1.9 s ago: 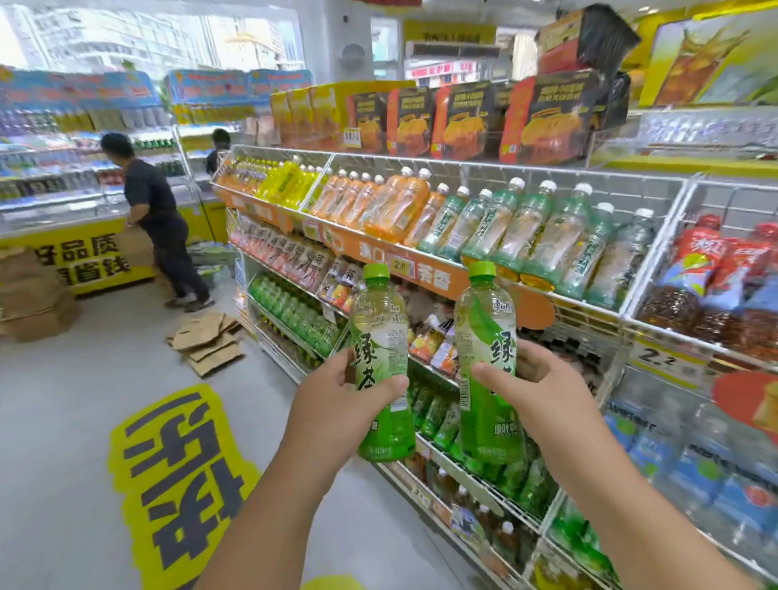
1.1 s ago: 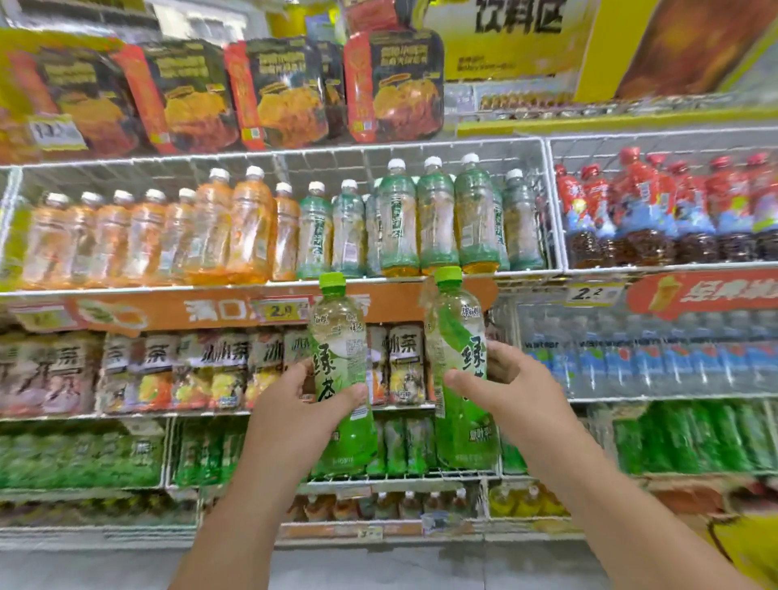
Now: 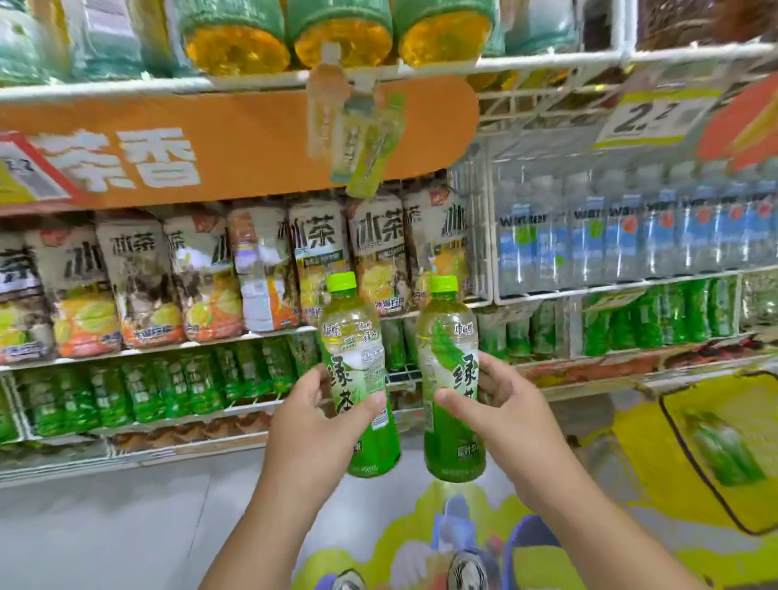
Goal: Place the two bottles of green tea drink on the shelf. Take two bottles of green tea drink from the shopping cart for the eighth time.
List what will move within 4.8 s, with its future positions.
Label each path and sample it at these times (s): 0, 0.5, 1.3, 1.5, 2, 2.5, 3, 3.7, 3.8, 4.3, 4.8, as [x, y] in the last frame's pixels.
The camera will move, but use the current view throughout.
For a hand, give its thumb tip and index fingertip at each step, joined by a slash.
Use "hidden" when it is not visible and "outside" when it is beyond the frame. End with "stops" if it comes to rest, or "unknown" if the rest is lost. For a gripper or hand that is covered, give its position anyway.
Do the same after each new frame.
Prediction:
green tea bottle: [357, 375] [373, 408] [379, 339] [381, 335] [384, 336] [384, 344] [384, 344] hidden hidden hidden hidden
green tea bottle: [450, 377] [414, 410] [408, 338] [407, 334] [404, 334] [407, 340] [407, 340] hidden hidden hidden hidden
left hand: [386, 398]/[353, 371] [391, 431]/[376, 408] [391, 345]/[371, 344] [393, 344]/[369, 342] [388, 347]/[375, 346] [382, 359]/[367, 343] [379, 378]/[354, 349] [410, 386]/[375, 305] [429, 388]/[391, 293] outside/[661, 440] unknown
right hand: [434, 397]/[454, 353] [413, 433]/[422, 406] [405, 343]/[413, 336] [399, 337]/[409, 323] [397, 339]/[417, 320] [402, 344]/[421, 323] [410, 364]/[425, 336] [481, 427]/[522, 344] [504, 423]/[558, 342] outside unknown

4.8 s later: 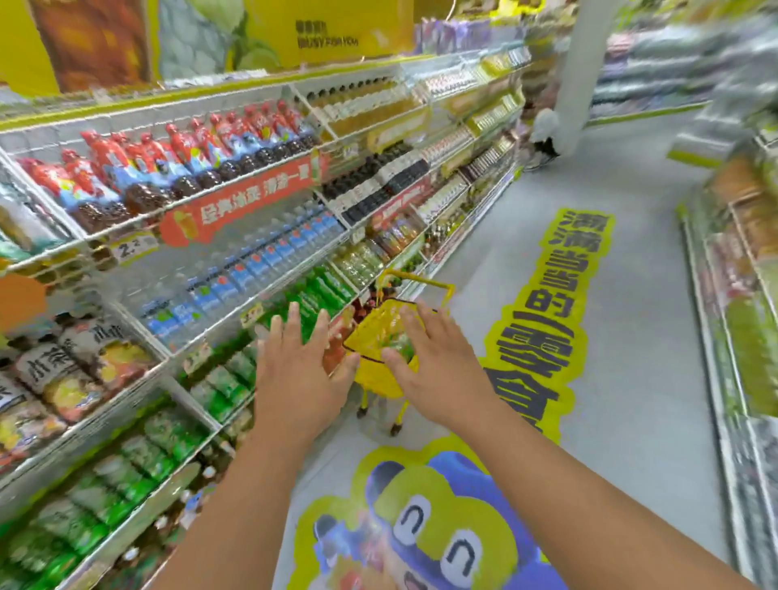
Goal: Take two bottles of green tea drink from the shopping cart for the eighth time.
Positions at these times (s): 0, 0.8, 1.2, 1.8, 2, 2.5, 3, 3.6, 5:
green tea bottle: hidden hidden hidden [404, 358] [404, 358] [404, 358] [404, 358] [400, 358] [383, 325]
green tea bottle: hidden hidden hidden [411, 358] [411, 358] [411, 358] [411, 358] [407, 358] [400, 319]
left hand: [357, 351]/[322, 310] [422, 254]/[404, 236] [429, 238]/[412, 225] [431, 219]/[407, 215] [417, 226]/[395, 223] [399, 259]/[380, 258] [404, 314]/[385, 314] [406, 338]/[388, 345] [390, 302]/[379, 306]
right hand: [385, 349]/[405, 304] [459, 261]/[475, 243] [464, 245]/[476, 236] [451, 219]/[448, 212] [435, 228]/[431, 220] [411, 255]/[404, 248] [407, 314]/[398, 305] [407, 337]/[403, 333] [395, 295]/[399, 297]

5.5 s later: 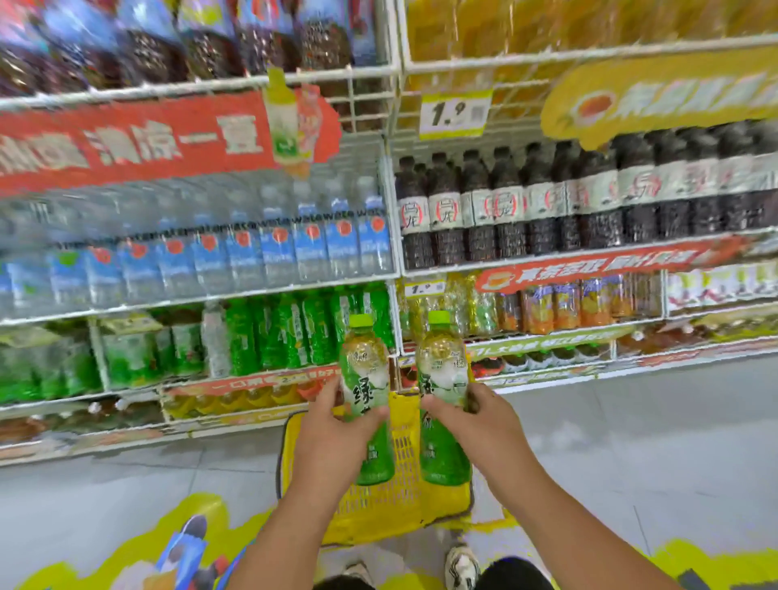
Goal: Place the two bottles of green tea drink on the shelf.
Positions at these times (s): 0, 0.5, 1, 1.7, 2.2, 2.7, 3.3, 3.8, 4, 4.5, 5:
green tea bottle: [367, 399] [258, 374] outside outside outside outside outside outside [11, 391] [68, 357] [75, 357]
green tea bottle: [442, 398] [379, 330] [166, 415] outside outside outside outside [49, 418] [90, 389] [124, 349] [144, 348]
left hand: [387, 400]/[354, 371] [273, 375]/[182, 336] outside outside outside outside outside outside outside [33, 361]/[25, 355] [47, 364]/[33, 356]
right hand: [421, 393]/[438, 386] [352, 339]/[374, 311] outside/[2, 483] outside outside outside outside outside outside/[8, 383] [42, 355]/[56, 363] [65, 360]/[97, 345]

